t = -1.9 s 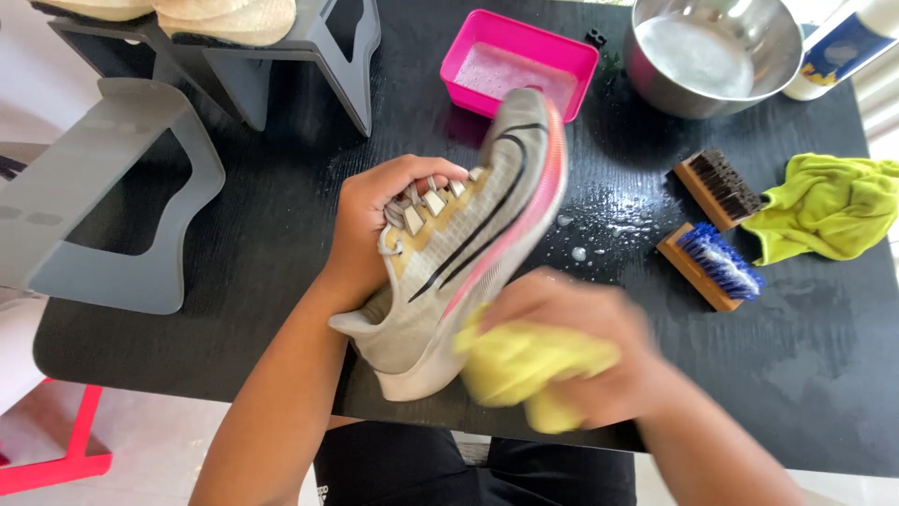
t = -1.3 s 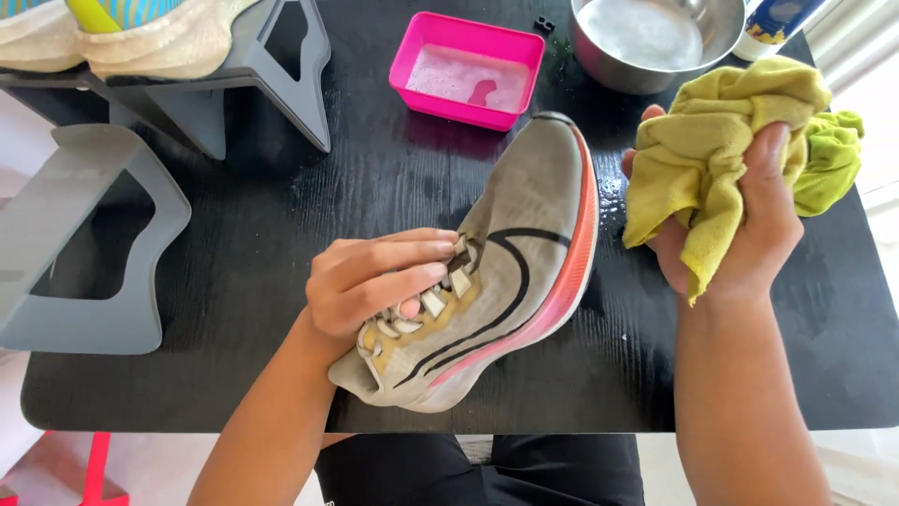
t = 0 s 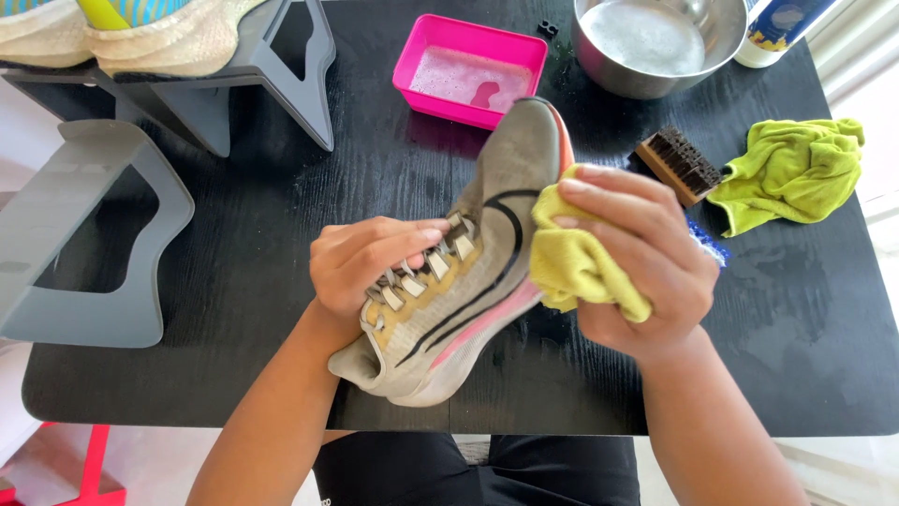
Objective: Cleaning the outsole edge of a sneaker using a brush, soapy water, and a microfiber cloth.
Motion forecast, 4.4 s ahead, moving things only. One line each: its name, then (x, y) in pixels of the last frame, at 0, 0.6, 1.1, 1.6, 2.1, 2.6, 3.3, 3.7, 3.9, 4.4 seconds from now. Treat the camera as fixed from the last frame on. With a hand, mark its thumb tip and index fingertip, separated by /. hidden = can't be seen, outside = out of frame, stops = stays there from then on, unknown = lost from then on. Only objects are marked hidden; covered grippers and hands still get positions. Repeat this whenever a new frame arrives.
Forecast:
grey sneaker with pink sole stripe: (471, 274) (415, 228) (445, 214) (463, 211) (462, 206) (445, 212) (458, 272) (426, 231) (431, 231) (452, 242)
yellow microfiber cloth: (579, 260) (538, 269) (560, 253) (570, 237) (569, 234) (561, 249) (589, 205) (460, 376) (591, 306) (573, 309)
left hand: (430, 266)/(434, 237) (375, 187)/(359, 165) (434, 223)/(410, 173) (447, 336)/(439, 170) (464, 313)/(436, 157) (447, 260)/(410, 159) (453, 260)/(465, 223) (398, 215)/(395, 175) (394, 231)/(395, 198) (413, 253)/(423, 226)
right hand: (580, 276)/(566, 224) (534, 269)/(528, 223) (551, 252)/(552, 191) (560, 223)/(546, 178) (566, 219)/(551, 177) (567, 229)/(543, 196) (567, 199)/(567, 166) (486, 394)/(448, 351) (593, 303)/(583, 273) (551, 312)/(540, 239)

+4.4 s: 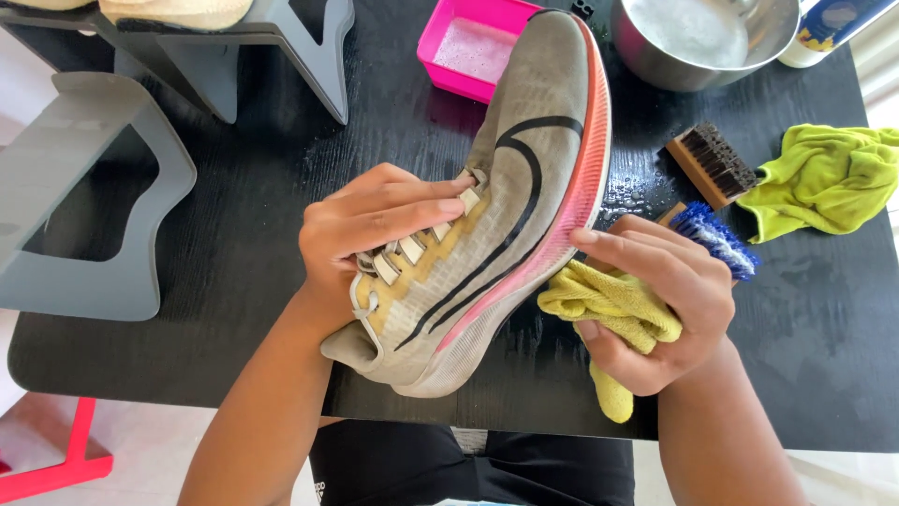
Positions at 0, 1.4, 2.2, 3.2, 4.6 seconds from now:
grey sneaker with pink sole stripe: (485, 232) (518, 302) (453, 244) (449, 225) (470, 246)
yellow microfiber cloth: (611, 312) (722, 208) (538, 256) outside outside
left hand: (442, 241)/(454, 213) (448, 286)/(511, 280) (457, 211)/(455, 166) (421, 188)/(434, 159) (470, 224)/(466, 189)
right hand: (586, 313)/(579, 235) (693, 196)/(683, 161) (515, 291)/(482, 281) (850, 294)/outside (717, 267)/(758, 199)

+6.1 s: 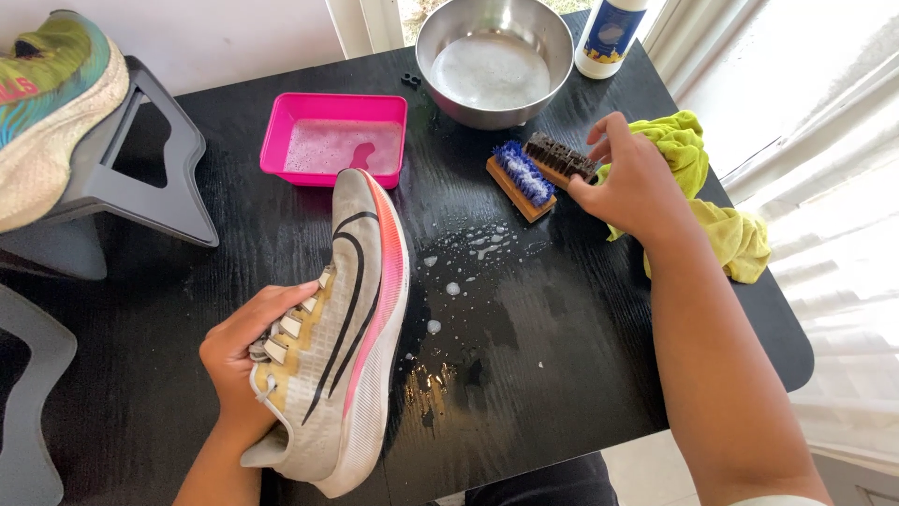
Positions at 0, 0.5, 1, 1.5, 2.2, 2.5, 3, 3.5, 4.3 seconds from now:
grey sneaker with pink sole stripe: (341, 337) (327, 338) (322, 335) (336, 337) (339, 320) (348, 312) (347, 313) (351, 312) (354, 310)
wooden brush with dark bristles: (560, 162) (588, 103) (491, 55) (490, 69) (480, 59) (490, 72) (485, 50) (494, 37) (486, 29)
left hand: (309, 316)/(313, 290) (300, 315)/(295, 288) (300, 319)/(296, 287) (320, 317)/(312, 287) (321, 312)/(313, 280) (325, 312)/(315, 281) (329, 316)/(316, 283) (328, 320)/(317, 283) (333, 323)/(320, 282)
right hand: (572, 182)/(591, 150) (617, 74)/(595, 48) (480, 61)/(483, 50) (473, 61)/(478, 37) (476, 81)/(470, 67) (478, 83)/(486, 58) (475, 43)/(470, 17) (485, 40)/(483, 15) (475, 24)/outside

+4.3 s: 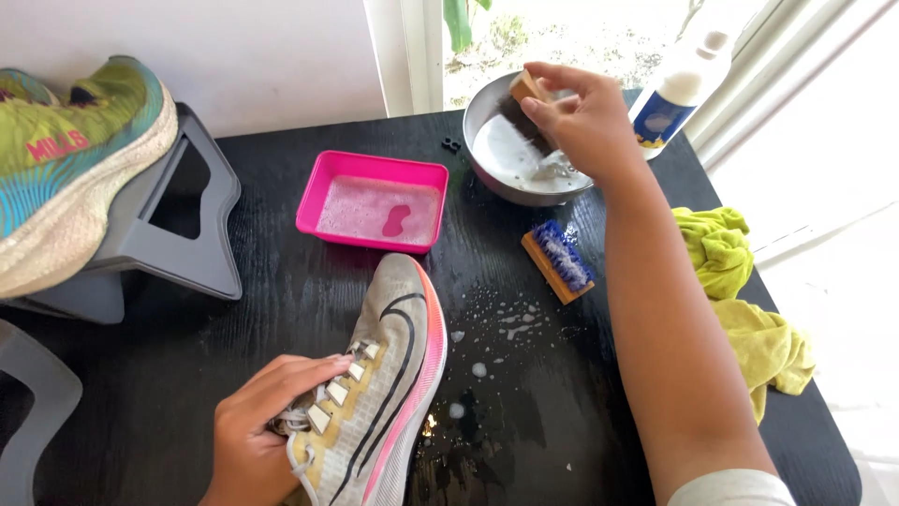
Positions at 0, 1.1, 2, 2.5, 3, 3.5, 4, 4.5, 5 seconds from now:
grey sneaker with pink sole stripe: (377, 394) (374, 387) (367, 402) (358, 419) stops
wooden brush with dark bristles: (534, 110) (528, 107) (508, 96) (370, 197) (369, 199) (363, 191) (367, 201) (366, 178) (357, 184)
right hand: (524, 106)/(524, 68) (524, 117)/(520, 87) (519, 77)/(508, 49) (378, 212)/(352, 184) (376, 210)/(364, 185) (348, 184)/(359, 169) (375, 209)/(361, 190) (366, 195)/(359, 155) (356, 200)/(349, 165)

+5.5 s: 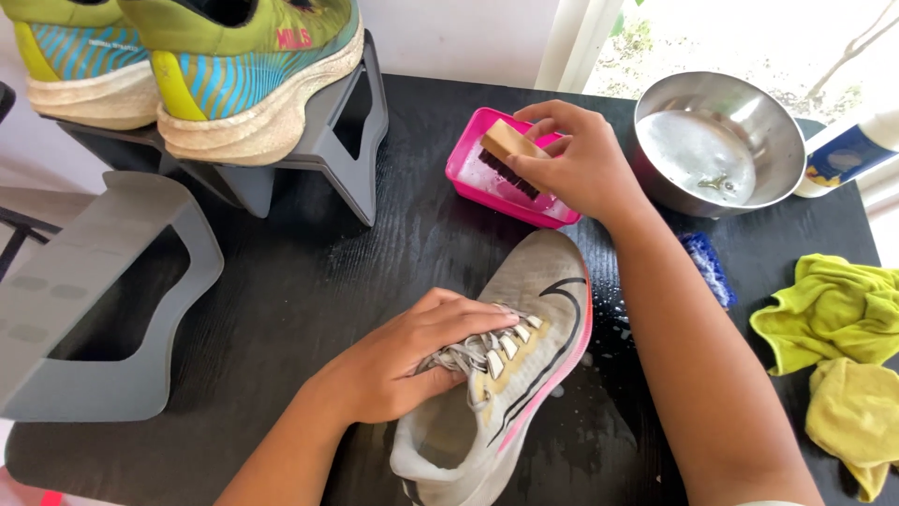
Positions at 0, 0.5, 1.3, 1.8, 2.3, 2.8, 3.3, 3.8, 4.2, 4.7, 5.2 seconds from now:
grey sneaker with pink sole stripe: (506, 372) (508, 376) (491, 367) (484, 365) (500, 373) (494, 373) (484, 371) (496, 373) (496, 373) (473, 369) (465, 373)
wooden brush with dark bristles: (513, 156) (520, 157) (523, 146) (521, 149) (528, 139) (537, 126) (529, 136) (528, 130) (530, 128) (537, 118) (575, 205)
left hand: (472, 372)/(512, 321) (473, 379)/(510, 325) (418, 363)/(486, 318) (448, 404)/(493, 314) (462, 366)/(493, 321) (451, 347)/(485, 317) (443, 358)/(486, 313) (455, 359)/(489, 317) (436, 351)/(493, 326) (436, 331)/(466, 311) (424, 335)/(471, 294)
right hand: (518, 158)/(514, 122) (524, 159)/(522, 125) (519, 166)/(517, 125) (522, 163)/(516, 122) (525, 157)/(523, 115) (553, 118)/(539, 99) (539, 131)/(541, 104) (537, 134)/(539, 100) (536, 136)/(539, 99) (551, 114)/(546, 87) (625, 171)/(563, 153)

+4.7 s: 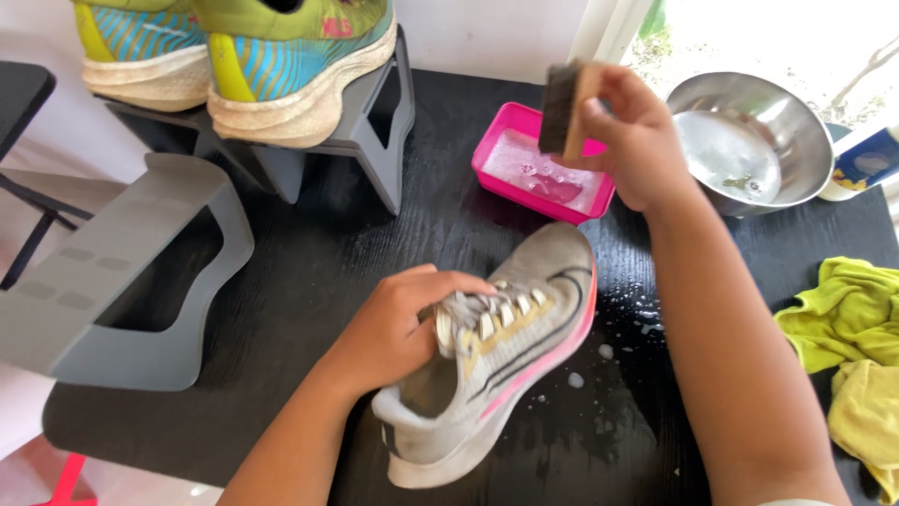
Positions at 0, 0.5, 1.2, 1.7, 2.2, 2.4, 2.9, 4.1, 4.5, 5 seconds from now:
wooden brush with dark bristles: (567, 111) (607, 194) (575, 430) (529, 476) (549, 430) (532, 461) (571, 391) (561, 449) (544, 421) (583, 363)
left hand: (463, 314)/(493, 295) (451, 317)/(499, 278) (492, 327)/(514, 283) (488, 320)/(510, 282) (490, 321)/(512, 283) (492, 324)/(512, 283) (486, 321)/(513, 283) (490, 325)/(513, 283) (482, 324)/(515, 284) (469, 328)/(519, 284)
right hand: (583, 107)/(579, 80) (661, 159)/(597, 143) (581, 503)/(567, 446) outside (534, 462)/(523, 430) outside/(501, 501) (551, 419)/(542, 397) (549, 487)/(529, 455) (529, 470)/(509, 447) (559, 397)/(553, 361)

